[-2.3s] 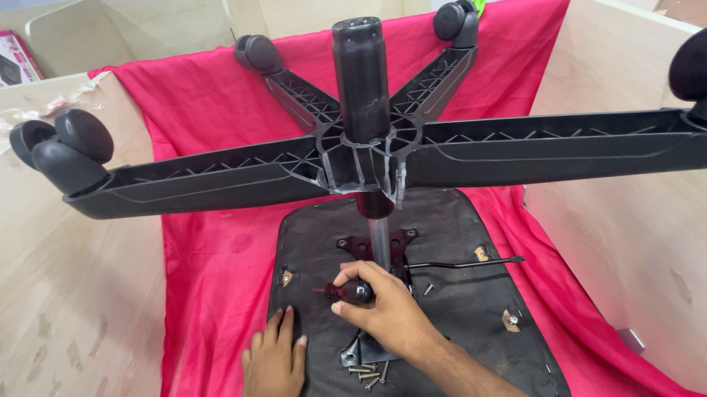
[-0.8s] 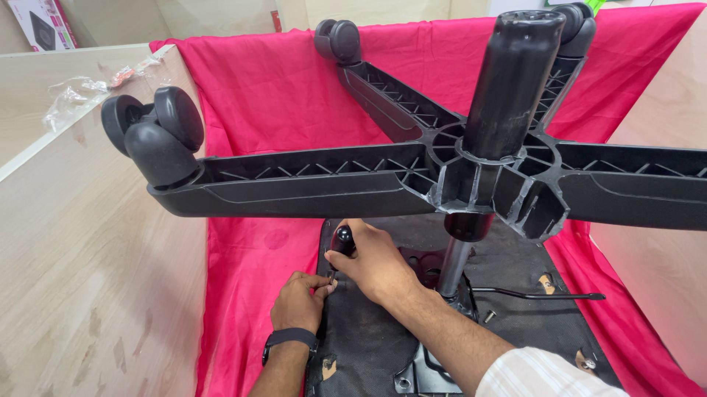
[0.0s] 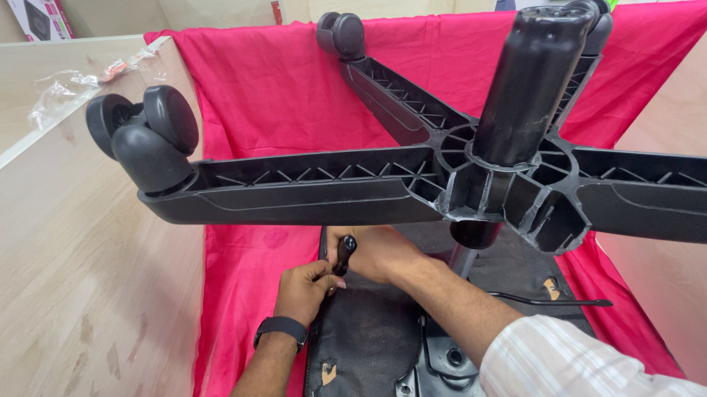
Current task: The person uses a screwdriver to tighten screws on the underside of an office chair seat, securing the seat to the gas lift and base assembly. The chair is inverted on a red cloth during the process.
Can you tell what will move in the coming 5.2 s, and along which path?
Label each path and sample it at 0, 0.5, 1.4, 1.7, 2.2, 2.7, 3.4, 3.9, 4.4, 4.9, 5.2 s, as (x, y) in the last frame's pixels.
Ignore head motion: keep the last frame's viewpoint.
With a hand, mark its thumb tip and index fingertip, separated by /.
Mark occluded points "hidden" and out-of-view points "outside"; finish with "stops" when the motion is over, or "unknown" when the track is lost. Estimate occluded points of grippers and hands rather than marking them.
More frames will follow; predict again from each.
screwdriver with black and red handle: (344, 256) (328, 273) (331, 272) hidden hidden hidden hidden (316, 265) (320, 276) hidden hidden
left hand: (340, 279)/(335, 286) (331, 277)/(337, 276) (332, 281)/(333, 276) (334, 288)/(327, 289) (329, 273)/(331, 269) (317, 282)/(321, 275) (320, 283)/(319, 276) (327, 263)/(327, 253) (330, 275)/(325, 260) (344, 277)/(327, 257) (328, 276)/(318, 268)
right hand: (342, 257)/(339, 260) (294, 241)/(322, 202) (336, 260)/(336, 235) (322, 284)/(297, 262) (329, 255)/(325, 230) (286, 250)/(307, 208) (304, 253)/(301, 228) (298, 237)/(329, 242) (330, 286)/(324, 249) (334, 282)/(325, 246) (319, 280)/(303, 237)

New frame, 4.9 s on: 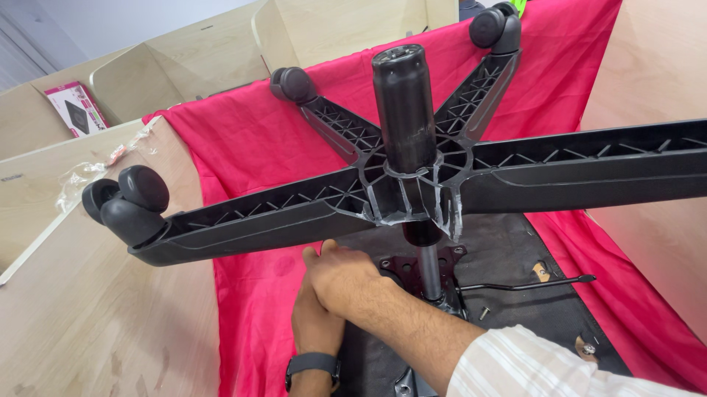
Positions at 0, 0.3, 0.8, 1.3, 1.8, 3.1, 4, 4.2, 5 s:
screwdriver with black and red handle: hidden hidden hidden (324, 269) (317, 277) hidden (320, 277) (319, 280) (316, 293)
left hand: (341, 286)/(325, 269) (329, 288)/(320, 281) (339, 284)/(330, 281) (339, 280)/(328, 276) (331, 284)/(329, 277) (333, 293)/(333, 288) (332, 284)/(328, 281) (332, 280)/(324, 278) (335, 285)/(325, 273)
right hand: (330, 292)/(319, 260) (314, 291)/(295, 254) (323, 280)/(313, 247) (307, 266)/(323, 255) (310, 273)/(312, 232) (293, 276)/(312, 241) (301, 263)/(334, 253) (309, 274)/(333, 251) (310, 276)/(306, 243)

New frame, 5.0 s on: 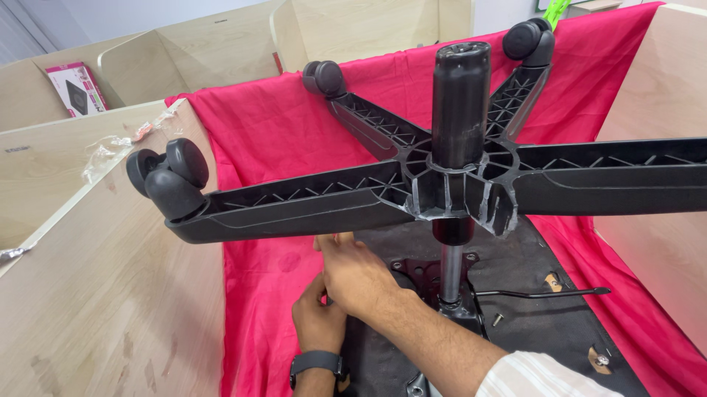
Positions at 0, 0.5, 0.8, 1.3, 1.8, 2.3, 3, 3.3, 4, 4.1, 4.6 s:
screwdriver with black and red handle: (327, 289) (323, 289) (316, 293) (321, 284) (325, 290) (330, 283) (336, 272) (333, 275) (323, 279) stops
left hand: (345, 283)/(335, 271) (337, 283)/(329, 270) (333, 294)/(317, 276) (332, 289)/(332, 287) (339, 285)/(328, 275) (339, 293)/(333, 274) (338, 288)/(328, 272) (338, 280)/(338, 261) (338, 286)/(327, 263) (346, 285)/(339, 261) (349, 293)/(343, 284)
right hand: (324, 271)/(321, 238) (317, 268)/(318, 237) (298, 283)/(316, 279) (310, 262)/(329, 243) (326, 271)/(321, 231) (329, 278)/(312, 247) (325, 265)/(342, 233) (338, 286)/(338, 248) (327, 266)/(328, 253) (331, 279)/(328, 257) (337, 277)/(345, 254)

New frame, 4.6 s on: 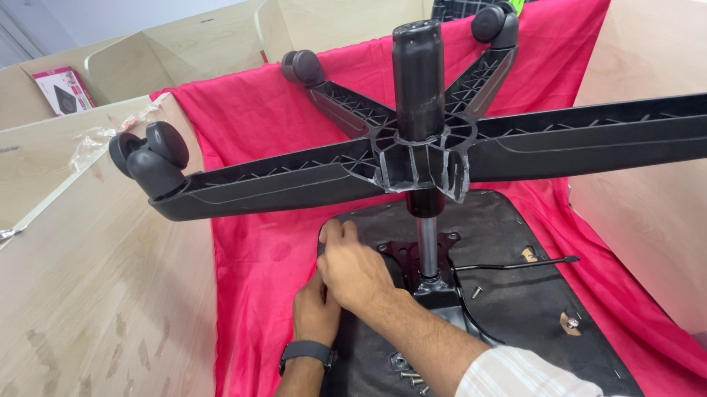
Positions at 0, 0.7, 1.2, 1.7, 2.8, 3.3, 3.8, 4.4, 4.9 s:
screwdriver with black and red handle: (316, 261) (320, 259) (320, 267) (314, 268) (324, 247) (318, 253) (328, 255) (311, 257) (305, 253)
left hand: (339, 276)/(333, 269) (321, 276)/(317, 260) (330, 276)/(320, 261) (327, 275)/(315, 262) (330, 270)/(322, 262) (327, 269)/(314, 260) (338, 272)/(325, 265) (322, 272)/(313, 272) (316, 273)/(312, 261)
right hand: (324, 259)/(331, 237) (317, 259)/(314, 237) (316, 258)/(317, 242) (307, 255)/(303, 239) (308, 246)/(320, 231) (306, 256)/(312, 234) (317, 250)/(316, 230) (309, 266)/(311, 229) (302, 256)/(295, 229)

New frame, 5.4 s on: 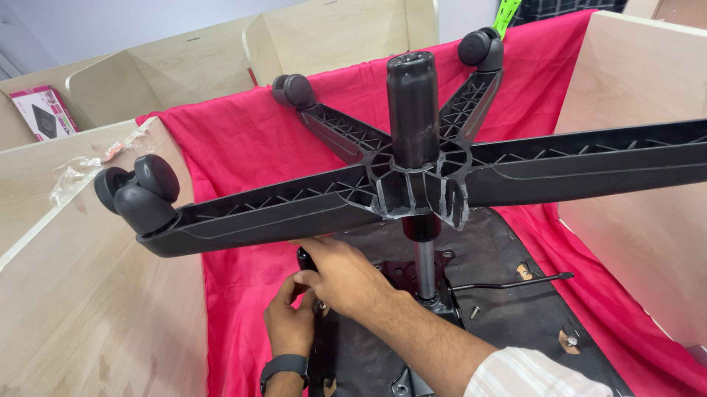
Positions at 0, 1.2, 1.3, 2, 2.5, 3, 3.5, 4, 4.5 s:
right hand: (302, 277)/(301, 245) (305, 263)/(293, 255) (289, 266)/(293, 244) (304, 258)/(312, 253) (311, 254)/(317, 248) (308, 256)/(311, 248) (308, 263)/(290, 241) (305, 269)/(292, 241) (296, 291)/(293, 242)

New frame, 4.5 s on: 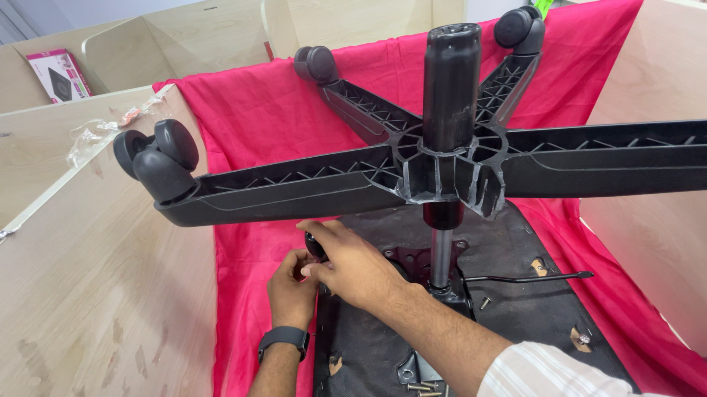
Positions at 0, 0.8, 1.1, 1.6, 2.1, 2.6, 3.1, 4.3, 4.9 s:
screwdriver with black and red handle: (316, 249) (325, 246) (325, 246) (319, 254) (319, 250) (318, 245) (320, 237) (327, 238) (325, 233)
left hand: (320, 265)/(315, 256) (331, 264)/(321, 249) (334, 265)/(321, 254) (332, 262)/(318, 240) (335, 258)/(319, 234) (328, 253)/(313, 237) (331, 256)/(320, 234) (333, 256)/(327, 239) (326, 256)/(320, 247)
right hand: (307, 275)/(306, 225) (324, 240)/(310, 215) (321, 245)/(313, 225) (311, 241)/(305, 231) (309, 240)/(295, 223) (321, 255)/(295, 226) (317, 232)/(314, 215) (325, 229)/(334, 227) (307, 222)/(319, 220)

